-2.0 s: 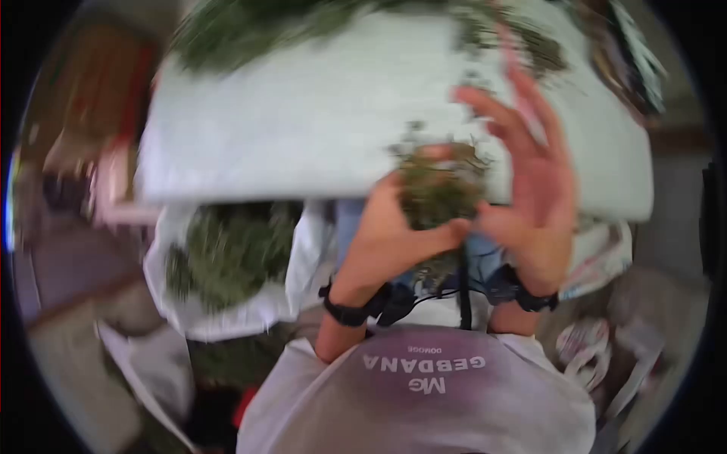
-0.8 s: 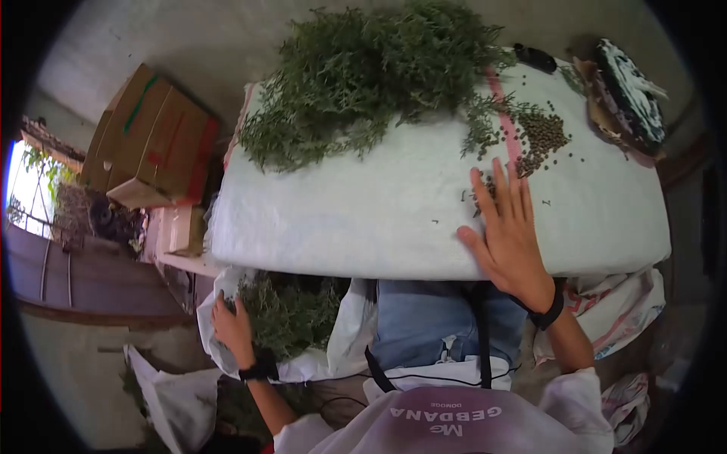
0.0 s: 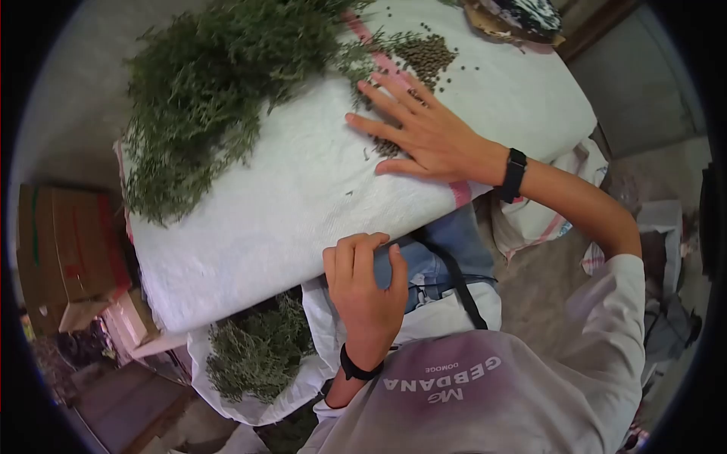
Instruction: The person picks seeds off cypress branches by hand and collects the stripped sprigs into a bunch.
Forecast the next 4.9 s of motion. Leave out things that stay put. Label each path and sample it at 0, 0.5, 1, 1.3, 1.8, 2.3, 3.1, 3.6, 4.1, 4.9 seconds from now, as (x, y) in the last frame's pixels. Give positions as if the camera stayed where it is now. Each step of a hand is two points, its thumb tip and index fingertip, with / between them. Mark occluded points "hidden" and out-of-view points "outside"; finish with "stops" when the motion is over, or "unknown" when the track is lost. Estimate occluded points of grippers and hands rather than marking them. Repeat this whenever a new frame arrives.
pile of small brown seeds: (425, 57) (426, 63) (422, 61) (414, 62) (403, 92) (408, 100) (403, 104) stops
left hand: (390, 256)/(383, 242) (326, 175)/(321, 143) (370, 111)/(377, 86) (371, 103)/(373, 71) (371, 152)/(361, 109) (435, 163)/(397, 110) (380, 227)/(370, 199) (195, 258)/(209, 258) (223, 154)/(263, 146) (253, 71)/(281, 104)
right hand: (382, 164)/(353, 119) (428, 53)/(424, 37) (420, 58)/(423, 42) (407, 81)/(407, 56) (417, 138)/(395, 92) (445, 114)/(433, 74) (484, 107)/(503, 84) (170, 18)/(180, 1) (183, 9)/(195, 2) unknown

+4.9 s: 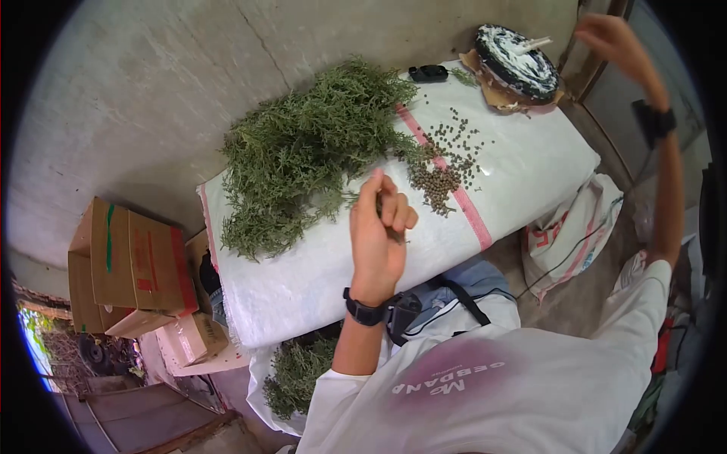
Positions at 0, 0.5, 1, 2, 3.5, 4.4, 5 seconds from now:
bunch of cypress sprigs: (381, 204) (341, 233) (356, 269) (348, 261) (349, 244) (340, 281) (333, 300)
left hand: (373, 175)/(388, 193) (333, 210)/(345, 206) (332, 236)/(361, 248) (313, 234)/(338, 252) (340, 227)/(340, 215) (334, 253)/(332, 275) (322, 272)/(329, 267)
right hand: (587, 33)/(586, 29) (596, 156)/(587, 131) (257, 114)/(250, 101) (272, 54)/(264, 43) (386, 208)/(381, 195) (268, 145)/(258, 124) (217, 117)/(224, 102)

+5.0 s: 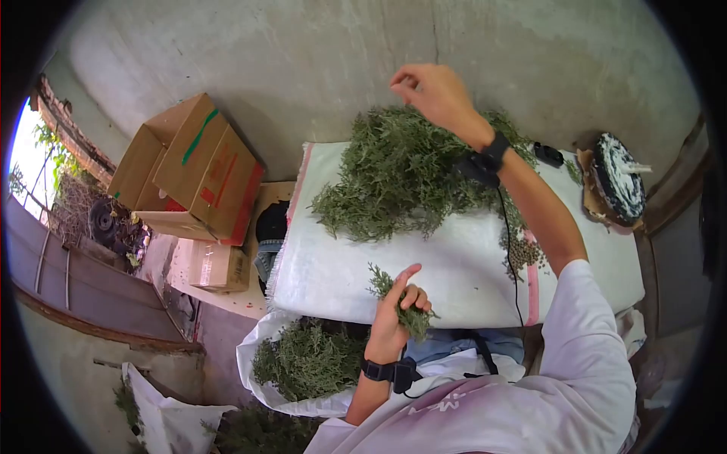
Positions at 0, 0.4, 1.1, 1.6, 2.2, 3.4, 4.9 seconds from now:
bunch of cypress sprigs: (402, 304) (404, 309) (476, 232) (435, 239) (484, 264) (425, 312) (424, 298)
green cypress sprig: hidden hidden (464, 92) (554, 104) (539, 245) hidden hidden
left hand: (407, 276)/(415, 274) (405, 284)/(415, 279) (501, 205)/(497, 165) (446, 209)/(433, 184) (461, 225)/(478, 223) (417, 293)/(420, 295) (437, 287)/(429, 262)
right hand: (389, 97)/(398, 88) (390, 71)/(397, 70) (466, 78)/(466, 76) (581, 111)/(571, 101) (569, 247)/(562, 238) (437, 196)/(450, 182) (501, 214)/(488, 219)

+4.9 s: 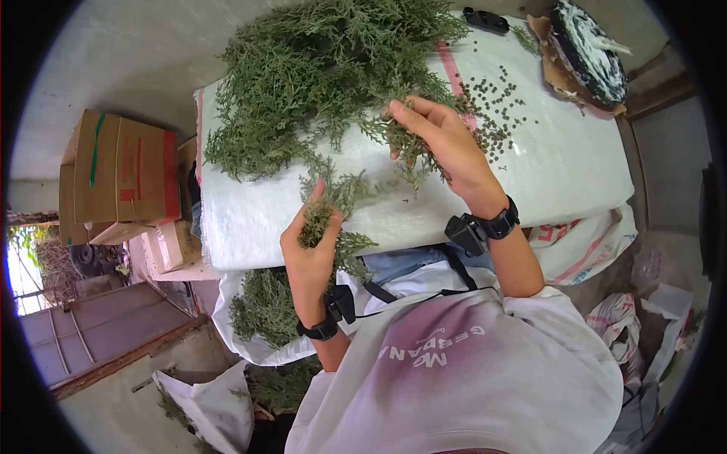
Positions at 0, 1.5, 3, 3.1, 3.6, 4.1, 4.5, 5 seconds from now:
bunch of cypress sprigs: (327, 236) (403, 270) (305, 266) (310, 252) (323, 229) (321, 232) (330, 234) (287, 246)
branched cypress sprig: (338, 187) (338, 187) (323, 204) (328, 204) (330, 194) (337, 196) (372, 166) (343, 192)
left hand: (340, 219)/(325, 190) (374, 296)/(406, 245) (316, 248)/(302, 241) (327, 235)/(310, 229) (334, 224)/(313, 217) (336, 224)/(316, 221) (342, 230)/(327, 224) (299, 226)/(295, 208)
right hand: (395, 110)/(383, 119) (428, 277)/(417, 277) (357, 236)/(340, 237) (369, 239)/(351, 237) (410, 195)/(393, 181) (370, 203)/(364, 193) (379, 182)/(387, 178) (347, 214)/(356, 191)

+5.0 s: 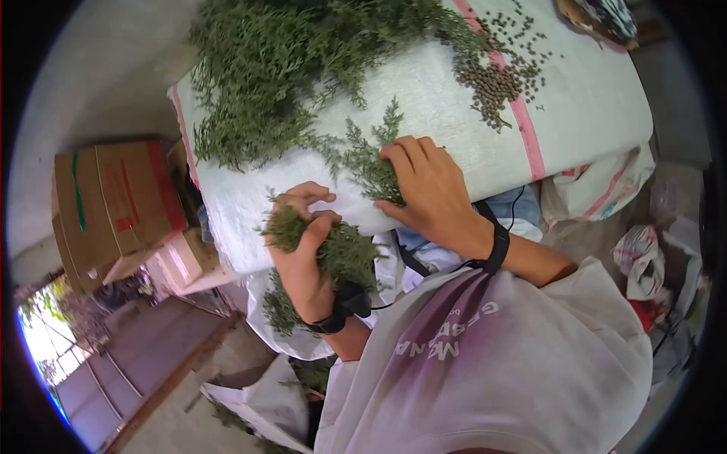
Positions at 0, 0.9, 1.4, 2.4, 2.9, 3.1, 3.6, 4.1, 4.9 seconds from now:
bunch of cypress sprigs: (324, 242) (452, 272) (502, 215) (569, 236) (537, 254) (526, 261) (507, 263) (500, 270) (525, 205)
branched cypress sprig: (373, 159) (441, 195) hidden hidden hidden hidden hidden hidden hidden
left hand: (334, 213)/(322, 192) (457, 265)/(448, 209) (498, 191)/(487, 176) (572, 225)/(568, 209) (534, 222)/(537, 214) (521, 235)/(524, 217) (511, 249)/(500, 221) (510, 250)/(488, 226) (533, 186)/(514, 172)
right hand: (386, 185)/(393, 155) (474, 275)/(482, 254) (581, 222)/(585, 200) (608, 207)/(611, 196) (568, 258)/(586, 253) (568, 267)/(580, 264) (552, 258)/(563, 255) (532, 265)/(533, 248) (549, 193)/(548, 185)

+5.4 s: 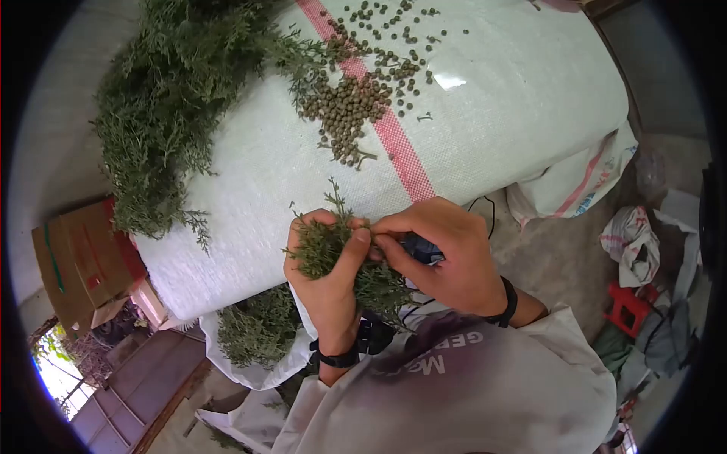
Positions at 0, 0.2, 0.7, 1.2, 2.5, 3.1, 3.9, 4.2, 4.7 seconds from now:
bunch of cypress sprigs: (346, 261) (327, 262) (317, 265) (332, 256) (335, 244) (331, 246) (326, 278) (341, 283) (337, 289)
left hand: (361, 235)/(333, 221) (335, 238)/(311, 222) (331, 245)/(310, 230) (345, 233)/(320, 225) (351, 220)/(318, 217) (343, 217)/(316, 211) (290, 252)/(287, 221) (303, 260)/(309, 229) (335, 263)/(327, 257)
right hand: (390, 237)/(385, 226) (394, 179)/(387, 162) (355, 168)/(346, 161) (370, 211)/(363, 203) (369, 211)/(361, 199) (369, 221)/(363, 188) (433, 155)/(419, 140) (380, 229)/(384, 194) (372, 248)/(378, 232)

